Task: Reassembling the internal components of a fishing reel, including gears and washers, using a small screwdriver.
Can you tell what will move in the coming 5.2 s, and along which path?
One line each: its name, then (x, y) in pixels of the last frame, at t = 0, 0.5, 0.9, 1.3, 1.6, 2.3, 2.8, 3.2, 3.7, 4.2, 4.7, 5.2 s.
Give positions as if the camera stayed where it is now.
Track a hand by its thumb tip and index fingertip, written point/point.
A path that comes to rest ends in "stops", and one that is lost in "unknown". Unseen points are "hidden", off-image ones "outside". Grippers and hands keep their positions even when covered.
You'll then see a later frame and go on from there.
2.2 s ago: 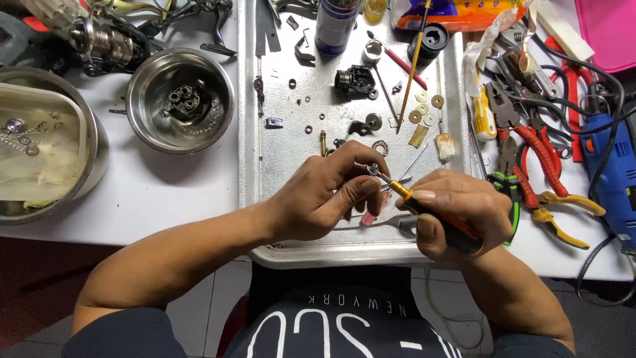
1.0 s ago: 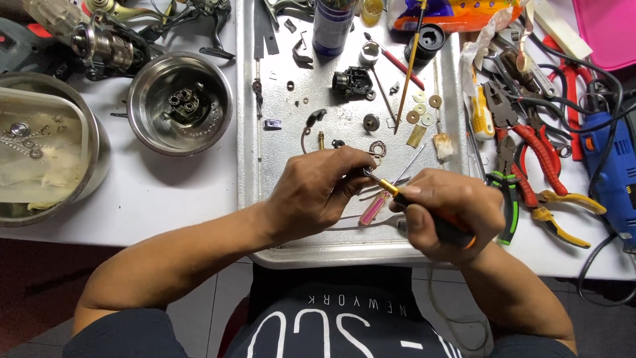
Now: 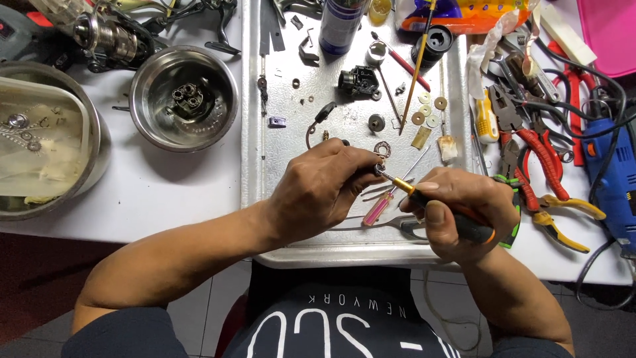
black and orange screwdriver: (437, 206) (413, 226) (424, 218) (455, 172) (437, 165) (425, 182) (456, 164) (487, 164) (403, 192) (409, 192) (427, 204) (427, 204)
curved bail wire with roller and black end bracket: (309, 135) (306, 139) (307, 140) (376, 164) (370, 115) (367, 151) (392, 139) (399, 132) (396, 126) (388, 135) (383, 124) (385, 125)
left hand: (379, 179)/(376, 162) (378, 170)/(374, 158) (379, 167)/(372, 161) (380, 180)/(383, 155) (365, 160)/(379, 149) (353, 155)/(371, 156) (364, 164)/(371, 164) (375, 202)/(378, 192) (373, 202)/(377, 186) (376, 188)/(373, 177) stops
right hand: (434, 201)/(430, 188) (400, 216)/(405, 201) (414, 204)/(415, 202) (458, 184)/(453, 155) (425, 176)/(423, 148) (407, 205)/(391, 170) (430, 178)/(430, 154) (457, 158)/(483, 139) (402, 198)/(406, 180) (397, 189)/(392, 172) stops

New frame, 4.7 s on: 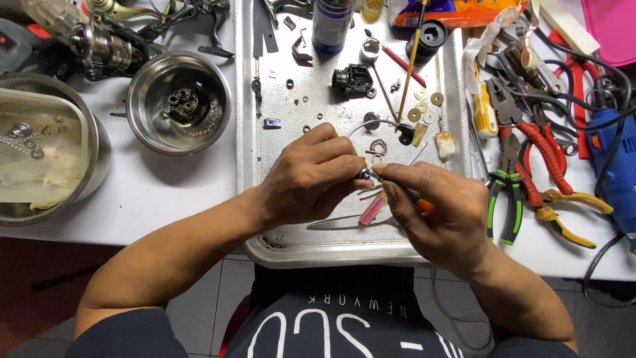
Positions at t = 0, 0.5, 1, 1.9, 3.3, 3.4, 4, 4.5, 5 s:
black and orange screwdriver: (419, 202) (419, 202) (419, 203) (391, 204) (395, 217) (394, 218) (392, 222) (402, 218) (396, 215)
curved bail wire with roller and black end bracket: (372, 122) (373, 123) (379, 136) (383, 133) (377, 164) (376, 166) (372, 175) (379, 147) (379, 139)
left hand: (368, 186)/(360, 175) (368, 184)/(360, 174) (371, 192)/(363, 183) (371, 203)/(371, 192) (374, 221)/(367, 208) (375, 225)/(369, 208) (375, 232)/(361, 215) (366, 214)/(367, 198) (372, 196)/(369, 196)
right hand: (387, 187)/(379, 170) (387, 185)/(381, 168) (386, 190)/(380, 176) (377, 207)/(380, 192) (373, 229)/(403, 211) (376, 230)/(405, 209) (369, 235)/(404, 208) (382, 231)/(406, 204) (377, 236)/(391, 206)

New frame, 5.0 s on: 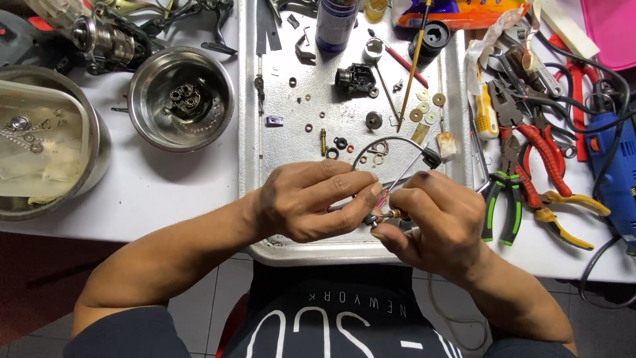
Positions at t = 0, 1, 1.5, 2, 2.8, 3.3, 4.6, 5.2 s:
black and orange screwdriver: (399, 214) (439, 179) (393, 171) hidden hidden hidden hidden hidden
curved bail wire with roller and black end bracket: (384, 138) (370, 149) (344, 223) (365, 218) (340, 225) (332, 227) (358, 220) (370, 196)
left hand: (376, 195)/(372, 195) (362, 156)/(379, 170) (366, 166)/(378, 191) (373, 171)/(374, 187) (368, 168)/(380, 196) (364, 166)/(379, 198) (372, 169)/(364, 189) (369, 175)/(379, 155)
right hand: (380, 235)/(393, 205) (444, 175)/(427, 167) (398, 174)/(386, 151) (395, 181)/(382, 147) (399, 183)/(380, 154) (403, 185)/(379, 161) (398, 182)/(381, 148) (394, 173)/(378, 144)

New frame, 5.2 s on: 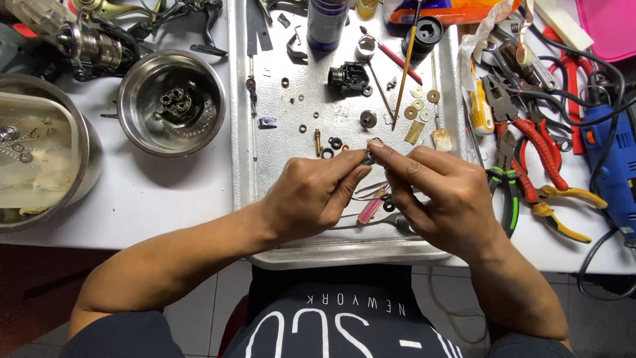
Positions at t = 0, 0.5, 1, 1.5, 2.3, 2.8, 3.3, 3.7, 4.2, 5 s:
black and orange screwdriver: hidden hidden hidden (392, 170) (393, 175) (394, 178) (406, 186) (415, 192) (393, 185) (418, 171)
curved bail wire with roller and black end bracket: (366, 197) (366, 189) (368, 189) (330, 219) (319, 216) (295, 199) (294, 214) (288, 215) (298, 212) (318, 204)
left hand: (364, 176)/(373, 155) (365, 177)/(372, 146) (363, 174)/(370, 145) (355, 161)/(362, 162) (359, 167)/(372, 169) (358, 160)/(361, 177) (361, 180)/(362, 195) (356, 182)/(364, 186) (362, 176)/(366, 174) (360, 160)/(358, 159)
right hand: (389, 172)/(372, 144) (390, 173)/(372, 143) (397, 172)/(378, 145) (395, 172)/(383, 145) (394, 173)/(370, 156) (395, 178)/(381, 151) (404, 173)/(383, 156) (394, 190)/(396, 178) (389, 182)/(387, 175) (381, 162)/(374, 155)

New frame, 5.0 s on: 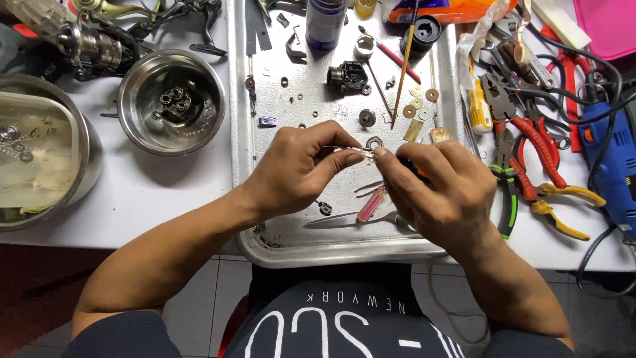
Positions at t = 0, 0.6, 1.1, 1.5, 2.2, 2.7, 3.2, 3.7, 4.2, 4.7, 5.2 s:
black and orange screwdriver: (417, 169) (431, 174) (408, 172) (416, 177) (417, 176) (403, 179) (411, 179) (404, 181) (382, 176) hidden hidden
curved bail wire with roller and black end bracket: (318, 203) (318, 196) (311, 202) (318, 202) (303, 195) (304, 196) (318, 198) (331, 213) (327, 212) (325, 214) (320, 217)
left hand: (359, 159)/(357, 158) (359, 158)/(358, 151) (362, 161)/(368, 158) (366, 168)/(370, 162) (352, 147)/(360, 159) (352, 148)/(360, 161) (357, 157)/(364, 168) (356, 166)/(366, 174) (358, 169)/(365, 182) (360, 175)/(377, 181) (361, 178)/(382, 180)
right hand: (380, 160)/(373, 153) (399, 172)/(392, 164) (389, 171)/(388, 157) (391, 177)/(388, 161) (389, 174)/(393, 158) (381, 175)/(383, 164) (386, 185)/(379, 151) (385, 181)/(375, 148) (384, 183)/(369, 150) (384, 181)/(365, 157) (385, 187)/(363, 162)

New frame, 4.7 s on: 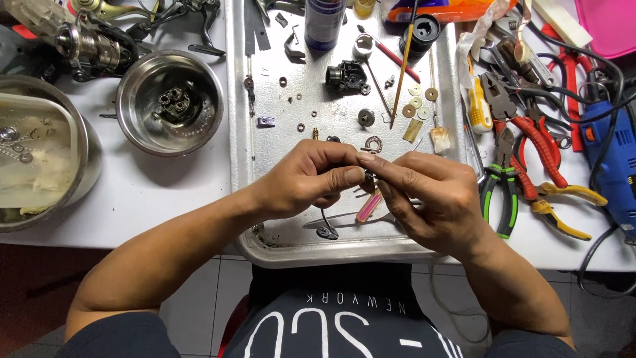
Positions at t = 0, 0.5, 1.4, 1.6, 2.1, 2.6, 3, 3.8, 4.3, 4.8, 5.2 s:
black and orange screwdriver: hidden hidden hidden hidden hidden hidden hidden (375, 170) (394, 174) (389, 172) (407, 165)
curved bail wire with roller and black end bracket: (323, 215) (318, 217) (310, 219) (309, 221) (309, 221) (309, 220) (310, 212) (323, 201) (353, 156) stops
left hand: (359, 175)/(376, 181) (359, 178)/(380, 180) (357, 183)/(368, 198) (359, 184)/(364, 201) (357, 180)/(368, 198) (359, 182)/(369, 196) (358, 177)/(369, 188) (358, 168)/(368, 164) (356, 156)/(357, 159) stops
right hand: (382, 181)/(363, 157) (383, 187)/(361, 162) (383, 191)/(357, 172) (384, 194)/(359, 174) (383, 192)/(361, 168) (382, 194)/(360, 170) (386, 190)/(359, 164) (376, 176)/(354, 149) (369, 166)/(368, 162) (378, 160)/(370, 159) (376, 158)/(370, 158)

